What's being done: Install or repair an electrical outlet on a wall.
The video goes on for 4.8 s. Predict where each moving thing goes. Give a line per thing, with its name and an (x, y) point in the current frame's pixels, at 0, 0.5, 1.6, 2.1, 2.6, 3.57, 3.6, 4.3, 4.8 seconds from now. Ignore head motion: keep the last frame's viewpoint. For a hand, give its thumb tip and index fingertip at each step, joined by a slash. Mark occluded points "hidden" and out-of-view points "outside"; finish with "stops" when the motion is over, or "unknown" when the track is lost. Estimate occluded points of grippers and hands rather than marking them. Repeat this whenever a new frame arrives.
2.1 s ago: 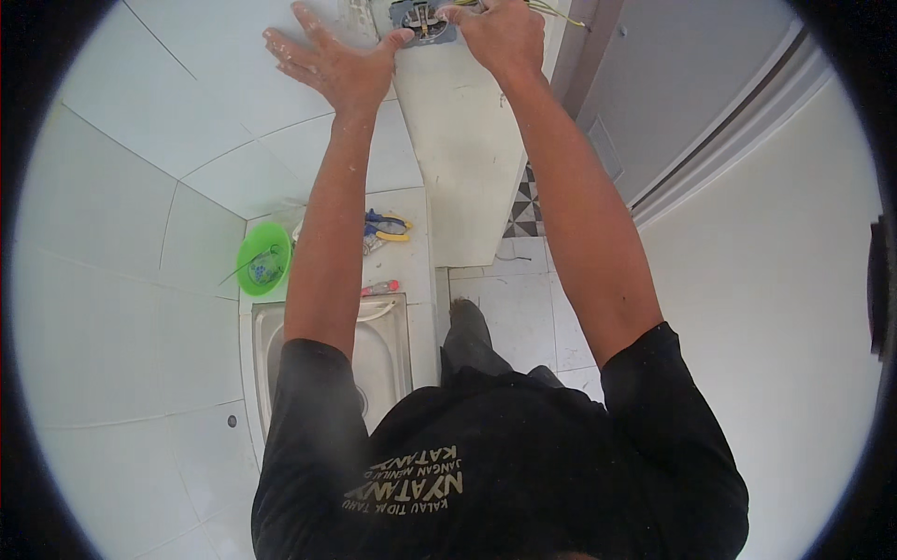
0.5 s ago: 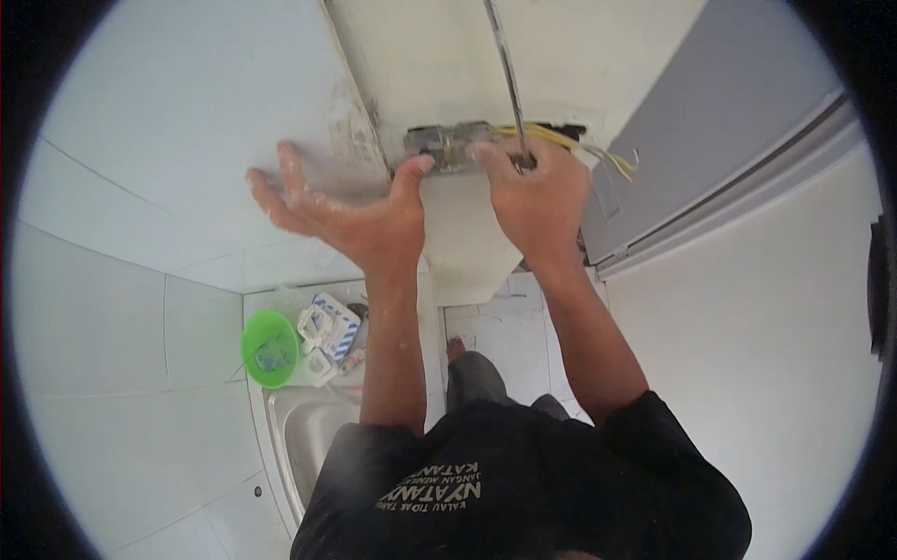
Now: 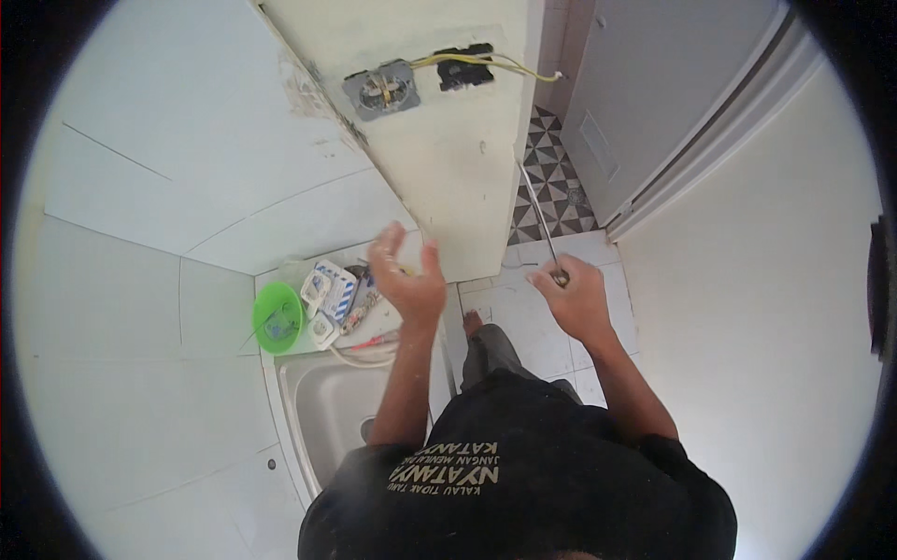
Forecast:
yellow and black screwdriver: (556, 266) (519, 199) hidden hidden hidden hidden hidden (510, 202) (495, 172)
gray electrical socket: (381, 90) (381, 90) (382, 91) (385, 81) (376, 83) (365, 87) (380, 89) (383, 80) (388, 107)
left hand: (429, 243)/(392, 233) (362, 109)/(236, 105) (361, 96)/(235, 70) (325, 69)/(198, 76) (372, 87)/(227, 84) (399, 111)/(362, 71) (404, 118)/(337, 81) (386, 116)/(383, 68) (408, 112)/(387, 75)
right hand: (534, 277)/(545, 279) (496, 212)/(516, 212) (411, 70)/(439, 66) (405, 51)/(439, 50) (401, 64)/(430, 65) (406, 63)/(433, 64) (402, 64)/(429, 65) (503, 222)/(500, 197) (506, 194)/(505, 164)

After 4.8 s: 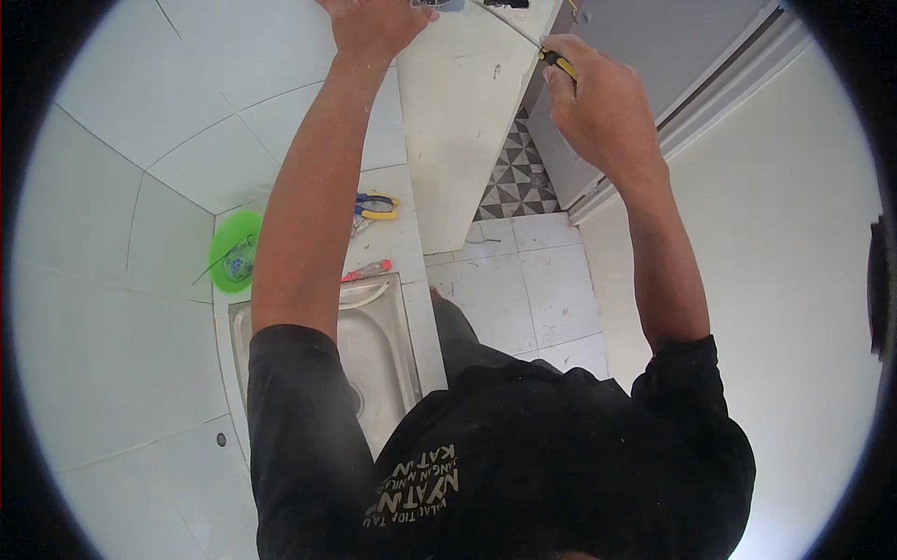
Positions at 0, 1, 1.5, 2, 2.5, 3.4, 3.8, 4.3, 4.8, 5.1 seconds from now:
yellow and black screwdriver: (544, 53) (527, 34) (513, 46) (483, 47) (485, 41) (473, 54) (462, 67) (468, 63) (472, 56) (469, 73)
gray electrical socket: (439, 3) hidden hidden outside outside outside outside outside outside outside
left hand: (455, 11)/outside (435, 16)/outside (440, 10)/outside (434, 14)/outside (437, 5)/outside (438, 8)/outside (434, 9)/outside (429, 11)/outside (434, 14)/outside (421, 18)/outside
right hand: (554, 70)/(551, 51) (540, 44)/(550, 47) (509, 49)/(513, 52) (495, 31)/(484, 46) (493, 26)/(480, 36) (471, 39)/(462, 35) (463, 65)/(463, 60) (463, 36)/(453, 42) (478, 44)/(456, 47) (467, 89)/(461, 67)

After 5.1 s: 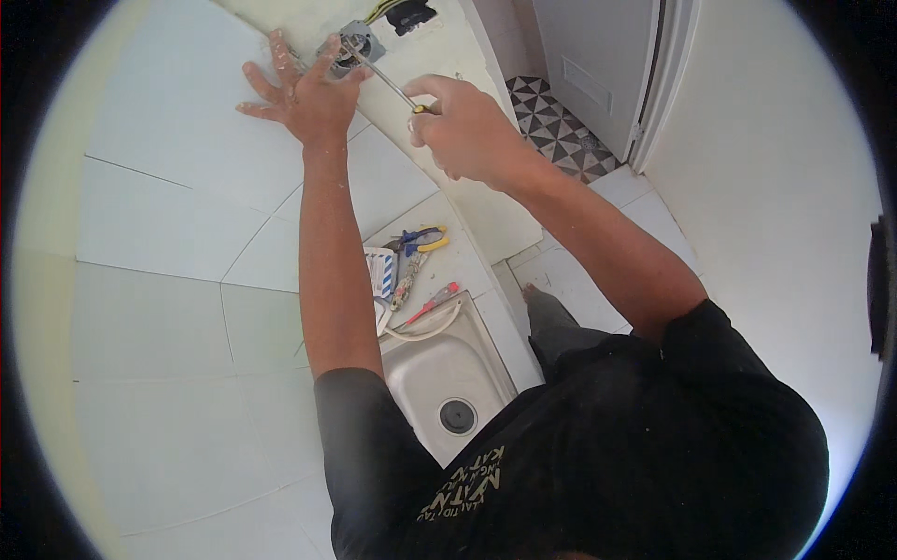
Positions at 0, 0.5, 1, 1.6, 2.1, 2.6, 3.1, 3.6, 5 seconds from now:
yellow and black screwdriver: (416, 108) (400, 109) (402, 105) (392, 123) (403, 101) (381, 101) (401, 77) (395, 88) (387, 47)
gray electrical socket: (352, 49) (351, 49) (353, 47) (355, 43) (372, 34) (354, 43) (369, 33) (358, 41) hidden
left hand: (366, 74)/(344, 44) (370, 69)/(342, 40) (372, 69)/(342, 39) (376, 69)/(346, 36) (385, 58)/(362, 33) (367, 67)/(348, 43) (381, 59)/(358, 38) (368, 59)/(352, 30) (386, 44)/(362, 19)
right hand: (419, 126)/(411, 104) (408, 122)/(399, 99) (409, 118)/(398, 93) (380, 115)/(391, 113) (397, 81)/(403, 94) (376, 84)/(376, 97) (381, 60)/(370, 66) (386, 78)/(382, 81) (386, 26)/(396, 44)

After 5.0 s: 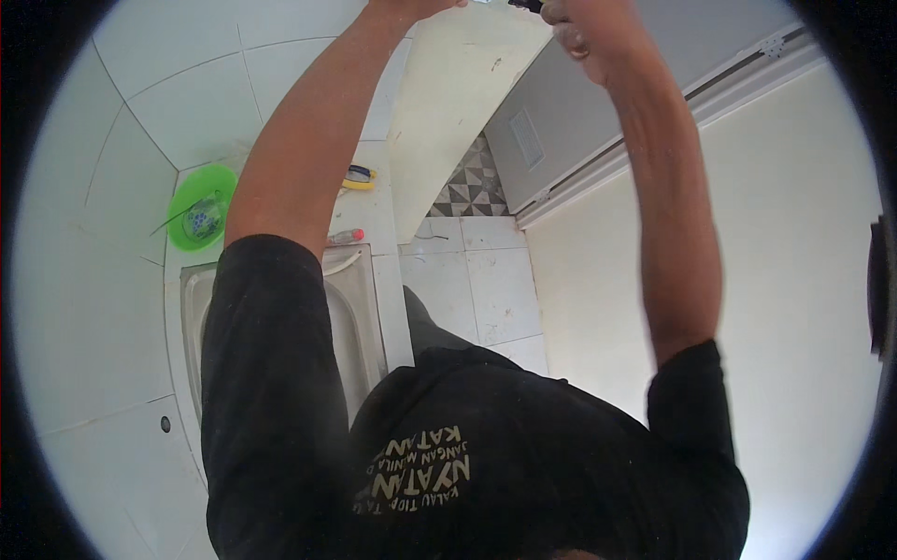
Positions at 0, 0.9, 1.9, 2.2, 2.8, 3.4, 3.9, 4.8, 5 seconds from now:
yellow and black screwdriver: (527, 4) (472, 17) (574, 56) outside outside (516, 63) (509, 61) (506, 37) (482, 4)
left hand: outside (442, 1)/outside (435, 4)/outside (428, 8)/outside (428, 8)/outside (448, 6)/outside (437, 6)/outside outside (449, 0)/outside
right hand: outside/(537, 9) (468, 47)/(473, 31) (563, 66)/(567, 61) outside outside (516, 77)/(511, 71) (516, 78)/(514, 50) (497, 57)/(503, 50) (470, 46)/(477, 36)

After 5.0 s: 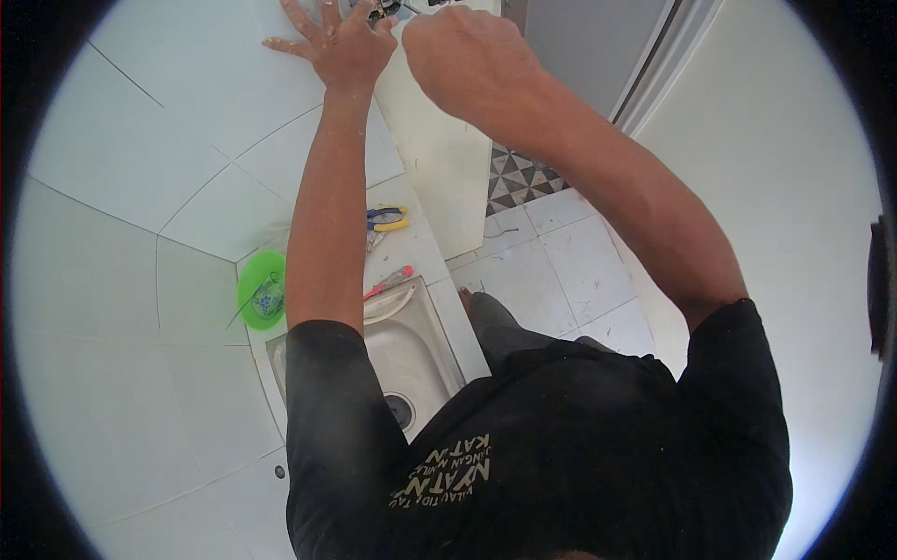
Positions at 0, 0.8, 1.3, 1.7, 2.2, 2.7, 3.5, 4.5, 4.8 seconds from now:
yellow and black screwdriver: (419, 15) (449, 37) (441, 47) (480, 37) (485, 34) (443, 33) (451, 34) (420, 33) (440, 67)
gray electrical socket: (383, 7) outside (384, 0) stops
left hand: (398, 18)/outside (396, 17)/outside (404, 14)/(424, 11) (438, 9)/(454, 1) (433, 9)/(450, 4) (415, 8)/(429, 7) (420, 13)/(435, 11) (409, 5)/(426, 13) (391, 26)/(408, 25)
right hand: (429, 62)/(433, 47) (445, 31)/(436, 32) (444, 26)/(428, 26) (484, 53)/(485, 35) (483, 40)/(480, 39) (452, 32)/(456, 31) (446, 45)/(452, 25) (433, 42)/(431, 39) (461, 92)/(455, 65)

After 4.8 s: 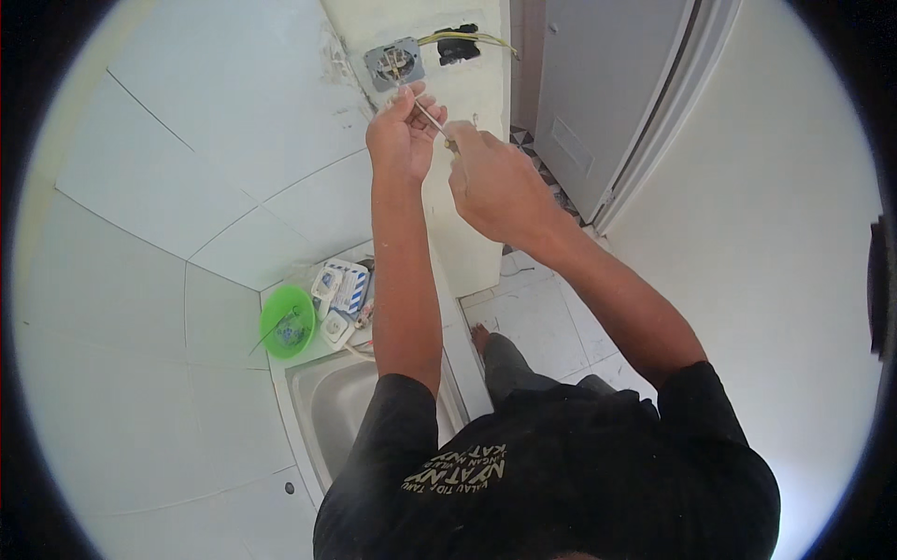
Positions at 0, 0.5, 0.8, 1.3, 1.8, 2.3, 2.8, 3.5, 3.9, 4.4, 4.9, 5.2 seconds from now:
yellow and black screwdriver: (446, 133) (443, 125) (445, 128) (448, 126) (438, 120) (426, 103) (442, 92) (436, 97) (478, 65) (419, 45) (531, 162) (543, 187)
left hand: (401, 88)/(417, 86) (398, 88)/(415, 82) (394, 89)/(410, 84) (399, 87)/(414, 82) (388, 82)/(401, 77) (402, 69)/(414, 70) (397, 64)/(407, 63) (380, 66)/(388, 72) (373, 78)/(295, 77) (374, 69)/(306, 37) (418, 108)/(388, 84) (409, 107)/(389, 81)
right hand: (462, 164)/(457, 135) (464, 164)/(458, 127) (464, 163)/(458, 122) (470, 160)/(462, 119) (446, 151)/(427, 119) (429, 144)/(426, 125) (441, 105)/(443, 99) (454, 124)/(456, 116) (465, 78)/(479, 64) (404, 63)/(422, 42) (516, 173)/(526, 169) (532, 202)/(539, 196)

